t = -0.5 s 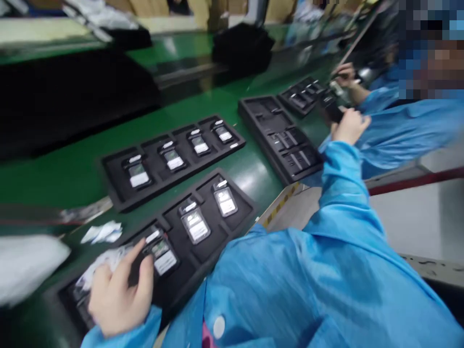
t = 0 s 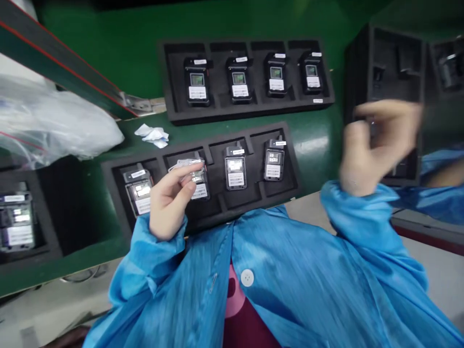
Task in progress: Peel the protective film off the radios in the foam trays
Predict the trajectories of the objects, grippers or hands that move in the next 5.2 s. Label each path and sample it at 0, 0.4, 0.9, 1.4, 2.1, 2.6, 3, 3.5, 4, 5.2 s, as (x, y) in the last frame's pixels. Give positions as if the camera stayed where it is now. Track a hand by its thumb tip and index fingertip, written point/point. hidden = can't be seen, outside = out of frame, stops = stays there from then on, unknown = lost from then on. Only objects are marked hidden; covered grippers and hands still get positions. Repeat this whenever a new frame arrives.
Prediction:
bunch of white rectangular gaskets: (180, 172) (198, 173) (202, 174) (184, 178) (156, 171) (197, 171) (209, 175) (210, 174) (210, 174) (205, 170)
thin white rectangular gasket: hidden hidden hidden (211, 169) (212, 169) (231, 168) stops

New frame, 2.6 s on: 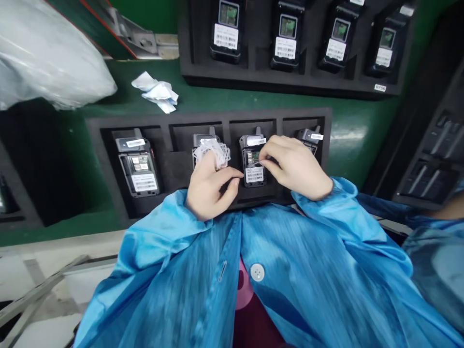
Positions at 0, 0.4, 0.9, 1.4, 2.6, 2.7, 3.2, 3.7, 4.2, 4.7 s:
bunch of white rectangular gaskets: (213, 154) (224, 159) (225, 158) (225, 158) (221, 152) (222, 152) (224, 159) (209, 155) (210, 183) (196, 184)
left hand: (236, 183)/(242, 176) (240, 182)/(253, 168) (243, 180)/(252, 164) (243, 179)/(252, 163) (244, 175)/(247, 153) (244, 175)/(247, 154) (240, 179)/(248, 164) (220, 183)/(229, 158) (208, 204)/(213, 152) (197, 189)/(202, 158)
right hand: (265, 161)/(265, 163) (264, 150)/(261, 154) (262, 151)/(261, 154) (262, 154)/(260, 148) (264, 172)/(260, 153) (264, 172)/(261, 153) (265, 176)/(261, 161) (267, 168)/(263, 155) (238, 177)/(236, 171) (216, 186)/(218, 187)

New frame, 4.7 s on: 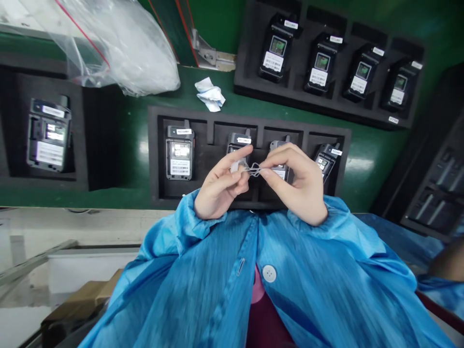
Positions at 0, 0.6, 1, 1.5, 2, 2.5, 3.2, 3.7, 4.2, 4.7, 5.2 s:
bunch of white rectangular gaskets: (241, 169) (183, 152) (202, 157) (204, 157) (204, 159) (205, 151) (207, 151) (206, 158) (222, 165) (225, 166) (227, 154)
thin white rectangular gasket: (255, 170) (232, 172) (237, 156) (237, 156) (238, 156) (237, 155) (238, 155) (239, 155) (235, 153) hidden hidden
thin white rectangular gasket: hidden hidden hidden hidden hidden hidden hidden hidden hidden (240, 170) (251, 171)
left hand: (242, 174)/(249, 149) (180, 160)/(183, 137) (224, 179)/(230, 165) (226, 177)/(233, 160) (226, 178)/(232, 161) (229, 173)/(231, 154) (228, 171)/(232, 148) (223, 176)/(231, 158) (215, 185)/(220, 142) (226, 173)/(229, 143) (248, 173)/(245, 171)
right hand: (261, 172)/(262, 173) (239, 170)/(242, 171) (244, 153)/(248, 154) (244, 155)/(250, 153) (250, 174)/(243, 166) (247, 171)/(245, 153) (241, 176)/(242, 152) (238, 175)/(238, 153) (245, 168)/(242, 156) (245, 172)/(248, 172) (251, 170)/(252, 166)

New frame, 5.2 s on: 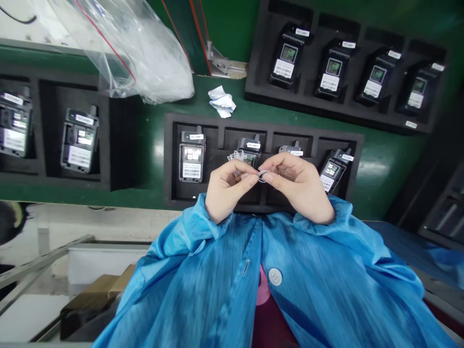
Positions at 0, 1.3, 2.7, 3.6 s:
bunch of white rectangular gaskets: (239, 159) (257, 171) (252, 170) (255, 173)
thin white rectangular gasket: (262, 176) (266, 176) (260, 166) (265, 175)
left hand: (258, 178)/(256, 176) (258, 173)/(261, 174) (249, 168)/(252, 168) (255, 173)/(256, 177)
right hand: (262, 176)/(263, 171) (269, 170)/(266, 154) (269, 176)/(270, 163) (273, 174)/(271, 165)

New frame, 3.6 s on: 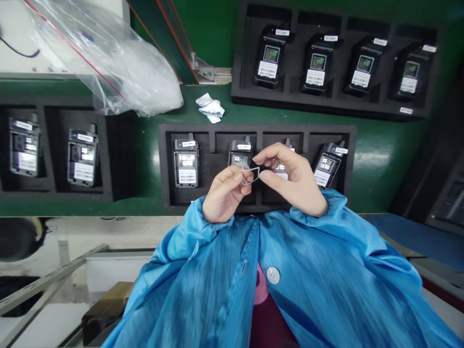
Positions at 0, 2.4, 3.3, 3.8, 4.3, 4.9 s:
bunch of white rectangular gaskets: (243, 174) (174, 166) (173, 171) (181, 170) (187, 168) (189, 165)
black foam tray of four radios: (261, 169) (280, 168) (284, 164) stops
thin white rectangular gasket: (252, 175) (373, 148) (228, 171) (213, 160) stops
left hand: (243, 174)/(245, 178) (204, 171)/(199, 163) (201, 179)/(202, 169) (200, 182)/(209, 168) (205, 182)/(213, 166) (206, 180)/(214, 164)
right hand: (259, 174)/(257, 165) (373, 154)/(370, 158) (238, 166)/(243, 168) (220, 154)/(227, 156) (221, 154)/(228, 155) (231, 176)/(224, 167)

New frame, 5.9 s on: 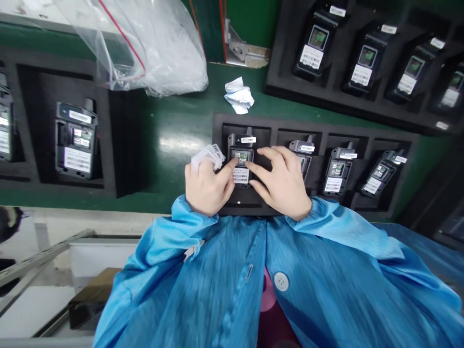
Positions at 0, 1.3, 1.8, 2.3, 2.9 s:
bunch of white rectangular gaskets: (208, 157) hidden (288, 212) (187, 174) (215, 19)
black foam tray of four radios: (318, 168) (318, 168) (318, 168) (303, 173) (406, 126)
thin white rectangular gasket: (242, 158) (253, 168) hidden hidden hidden
right hand: (253, 179)/(248, 161) (365, 187)/(378, 167) (415, 197)/(427, 186) (378, 193)/(376, 188) outside

